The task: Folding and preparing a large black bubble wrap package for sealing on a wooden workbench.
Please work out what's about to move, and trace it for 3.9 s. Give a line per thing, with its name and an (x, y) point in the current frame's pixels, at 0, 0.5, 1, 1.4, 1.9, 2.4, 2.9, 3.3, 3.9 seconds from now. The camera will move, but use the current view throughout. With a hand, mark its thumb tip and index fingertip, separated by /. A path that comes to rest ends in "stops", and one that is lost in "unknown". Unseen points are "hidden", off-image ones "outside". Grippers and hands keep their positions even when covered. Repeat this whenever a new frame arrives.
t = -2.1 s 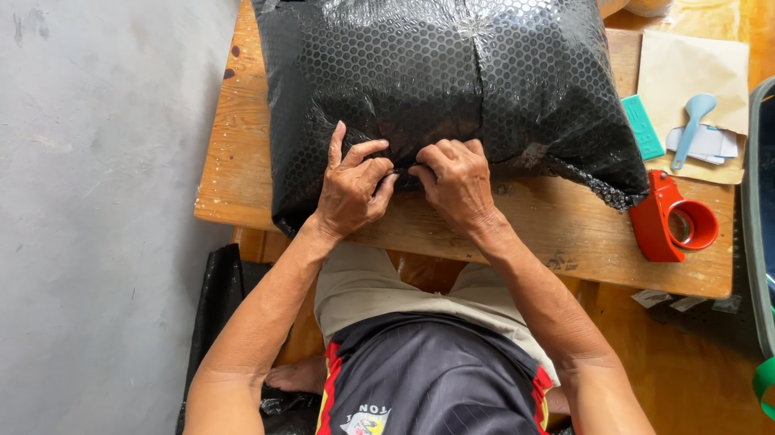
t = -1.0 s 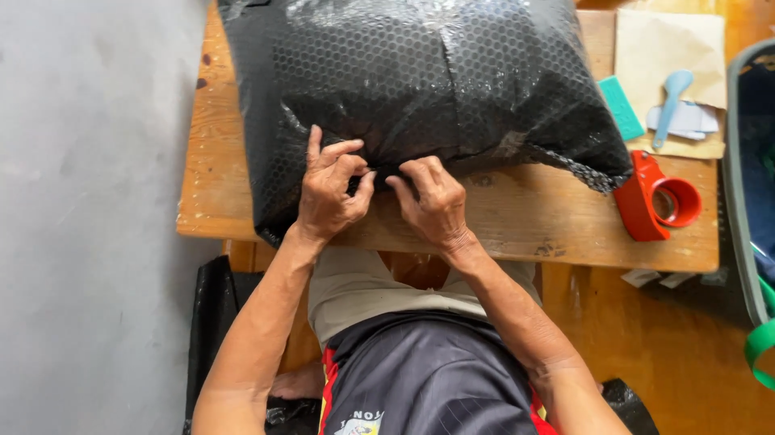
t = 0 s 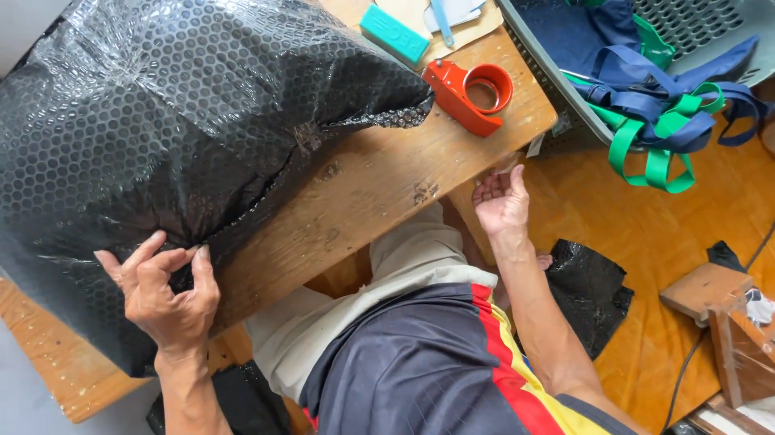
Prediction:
large black bubble wrap package: (170, 133) (168, 135) (148, 156) (135, 156) (131, 152) (113, 154) (120, 153) (115, 159) (119, 153)
short strip of clear tape: (506, 164) (510, 164) (389, 202) (204, 269) (198, 259) (198, 257) (195, 261) (193, 267) (192, 259)
left hand: (196, 247)/(186, 262) (197, 247)/(186, 261) (191, 249)/(177, 257) (191, 252)/(170, 258) (196, 251)/(171, 257) (189, 262)/(171, 270) (194, 264)/(173, 267) (191, 262)/(176, 267) (192, 257)/(154, 264)
right hand: (518, 164)/(504, 174) (516, 160)/(520, 162) (397, 194)/(409, 172) (227, 267)/(200, 211) (214, 249)/(183, 209) (210, 242)/(197, 215) (208, 248)/(184, 224) (199, 255)/(171, 245) (192, 245)/(158, 193)

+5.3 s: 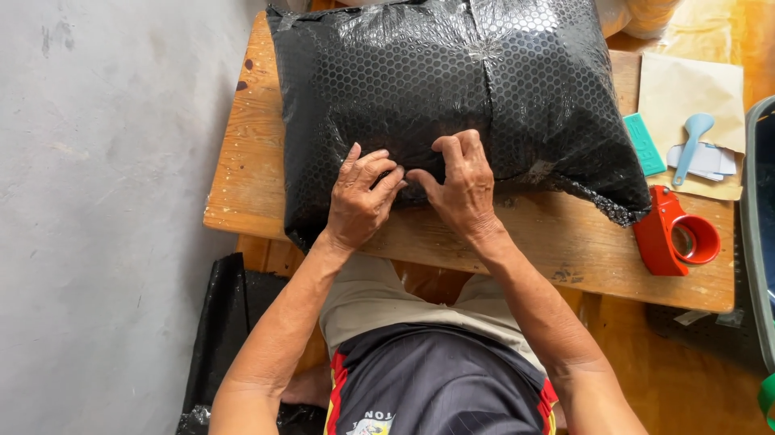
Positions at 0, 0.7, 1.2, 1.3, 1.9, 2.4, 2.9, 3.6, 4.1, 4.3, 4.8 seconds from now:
large black bubble wrap package: (444, 97) (446, 98) (447, 96) (447, 97) (451, 94) (448, 94) (455, 91) (461, 93) (455, 93) stops
left hand: (406, 180)/(403, 169) (410, 185)/(407, 174) (403, 177)/(404, 175) (404, 175)/(404, 174) (407, 186)/(405, 169) (394, 200)/(392, 182) (344, 186)/(305, 149) (330, 243)/(306, 227) (328, 247)/(313, 237) (358, 266)/(314, 240) (332, 249)/(315, 238)
right hand: (410, 171)/(436, 147) (418, 175)/(436, 146) (423, 170)/(435, 149) (432, 171)/(435, 150) (414, 191)/(433, 151) (421, 182)/(430, 157) (434, 179)/(444, 115) (359, 248)/(353, 245) (336, 241)/(342, 242) (326, 237)/(335, 239) (336, 240)/(322, 220)

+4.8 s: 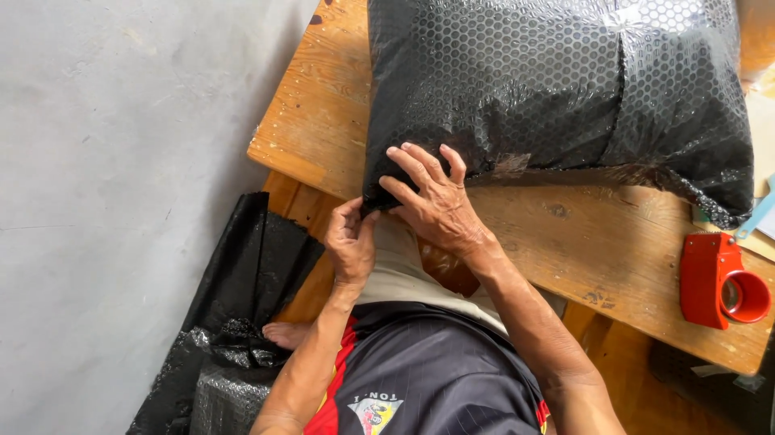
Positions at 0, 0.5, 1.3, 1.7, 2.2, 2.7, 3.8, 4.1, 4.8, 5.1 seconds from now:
left hand: (375, 213)/(361, 198) (370, 216)/(361, 210) (373, 218)/(362, 216) (372, 220)/(373, 215) (378, 206)/(355, 197) (369, 208)/(350, 200) (377, 224)/(354, 211) (367, 205)/(349, 188) (383, 197)/(369, 186) (380, 199)/(362, 196)
right hand: (387, 204)/(382, 180) (377, 205)/(391, 181) (390, 216)/(399, 191) (382, 210)/(372, 210) (373, 223)/(389, 217) (372, 221)/(384, 214) (391, 237)/(389, 206) (395, 221)/(391, 218) (389, 222)/(384, 231) (385, 224)/(377, 224)

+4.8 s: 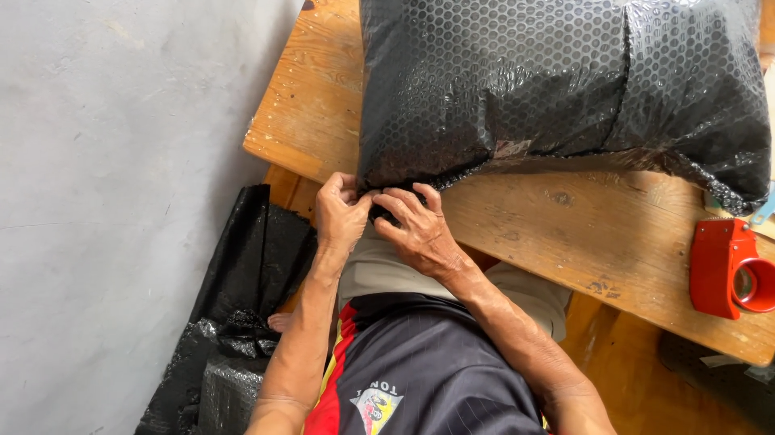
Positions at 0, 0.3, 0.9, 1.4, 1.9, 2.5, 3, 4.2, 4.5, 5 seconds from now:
large black bubble wrap package: (557, 66) (554, 64) (551, 62) (549, 62) (552, 63) (550, 62) (550, 58) (559, 41) (561, 48) (522, 54)
left hand: (379, 191)/(365, 181) (377, 194)/(359, 191) (380, 218)/(358, 193) (365, 197)/(357, 183) (362, 194)/(354, 190) (356, 192)/(350, 194) (368, 187)/(363, 192) (456, 211)/(453, 216) (465, 216)/(455, 217) (460, 220)/(456, 213)
right hand: (384, 219)/(380, 227) (379, 222)/(372, 221) (353, 201)/(360, 203) (372, 193)/(371, 177) (374, 176)/(377, 174) (365, 183)/(374, 179) (366, 184)/(386, 180) (466, 205)/(493, 189) (461, 199)/(491, 194) (480, 202)/(499, 192)

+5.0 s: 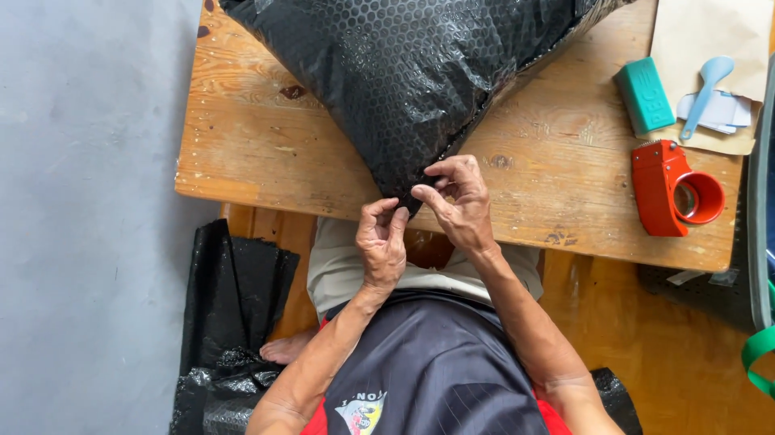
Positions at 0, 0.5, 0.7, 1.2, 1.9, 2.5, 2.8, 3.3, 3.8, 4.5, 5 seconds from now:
large black bubble wrap package: (412, 30) (410, 27) (415, 25) (427, 25) (404, 47) (431, 33) stops
short strip of clear tape: (684, 277) (684, 277) (684, 277) (684, 277) (651, 226) (401, 222) (396, 218) (393, 223) (393, 218) (394, 214) (396, 209)
left hand: (402, 209)/(396, 203) (407, 212)/(402, 201) (406, 213)/(398, 201) (404, 213)/(398, 205) (408, 214)/(402, 203) (398, 212)/(402, 202) (409, 221)/(401, 202) (409, 220)/(400, 202) (407, 218)/(399, 199) (404, 223)/(400, 200) (385, 206)/(399, 200)
right hand: (413, 187)/(430, 172) (453, 194)/(468, 182) (576, 225)/(569, 227) (690, 284)/(665, 272) (642, 240)/(649, 243) (412, 228)/(413, 222) (404, 225)/(408, 220) (394, 234)/(400, 232) (399, 221)/(405, 218) (403, 212)/(407, 212) (401, 210)/(408, 210)

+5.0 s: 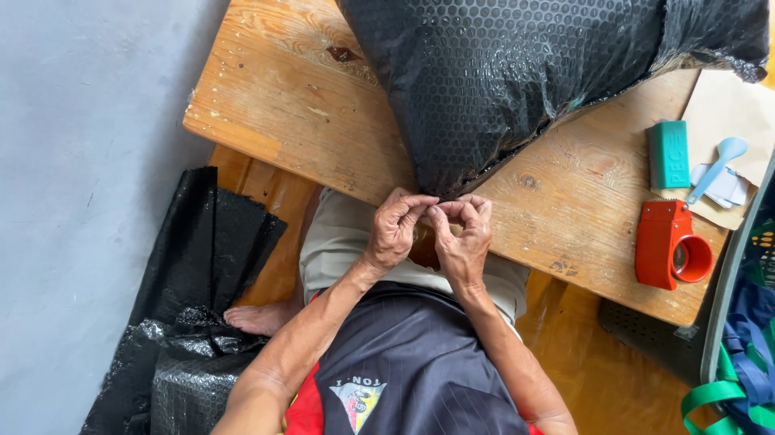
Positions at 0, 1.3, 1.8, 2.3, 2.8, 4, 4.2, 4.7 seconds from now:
short strip of clear tape: (432, 208) (418, 212) (420, 210) (425, 210) (429, 208) (439, 198) (443, 195) hidden
left hand: (422, 202)/(437, 199) (402, 201)/(379, 171) (402, 194)/(388, 177) (426, 205)/(407, 185) (420, 195)/(408, 183) (449, 199)/(422, 170) (449, 201)/(419, 172) (329, 130)/(331, 131)
right hand: (433, 209)/(439, 211) (437, 199)/(459, 189) (439, 199)/(457, 190) (438, 200)/(455, 192) (444, 200)/(459, 192) (453, 201)/(453, 198) (457, 199)/(451, 203) (508, 220)/(518, 210)

